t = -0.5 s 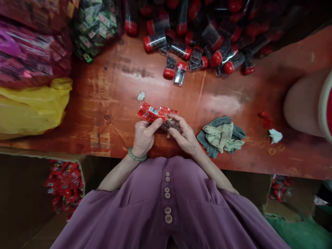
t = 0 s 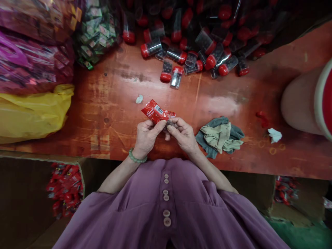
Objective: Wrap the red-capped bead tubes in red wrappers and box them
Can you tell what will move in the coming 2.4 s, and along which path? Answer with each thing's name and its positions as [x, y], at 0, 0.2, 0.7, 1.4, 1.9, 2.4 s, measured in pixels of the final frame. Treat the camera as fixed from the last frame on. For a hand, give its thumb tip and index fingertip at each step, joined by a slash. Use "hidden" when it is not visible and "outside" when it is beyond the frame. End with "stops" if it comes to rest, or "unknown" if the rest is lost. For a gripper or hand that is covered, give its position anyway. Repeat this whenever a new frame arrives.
red wrapper with barcode: [155, 112] [158, 116] [165, 127] [155, 147] hidden hidden
red-capped bead tube: [168, 123] [169, 125] [171, 132] [160, 153] hidden hidden
left hand: [166, 122]/[167, 125] [169, 125]/[170, 126] [174, 136]/[176, 140] [164, 159]/[169, 159] unknown
right hand: [168, 128]/[166, 125] [168, 133]/[173, 123] [168, 143]/[179, 131] [163, 172]/[168, 146] [195, 150]/[196, 146] [216, 137]/[213, 132]

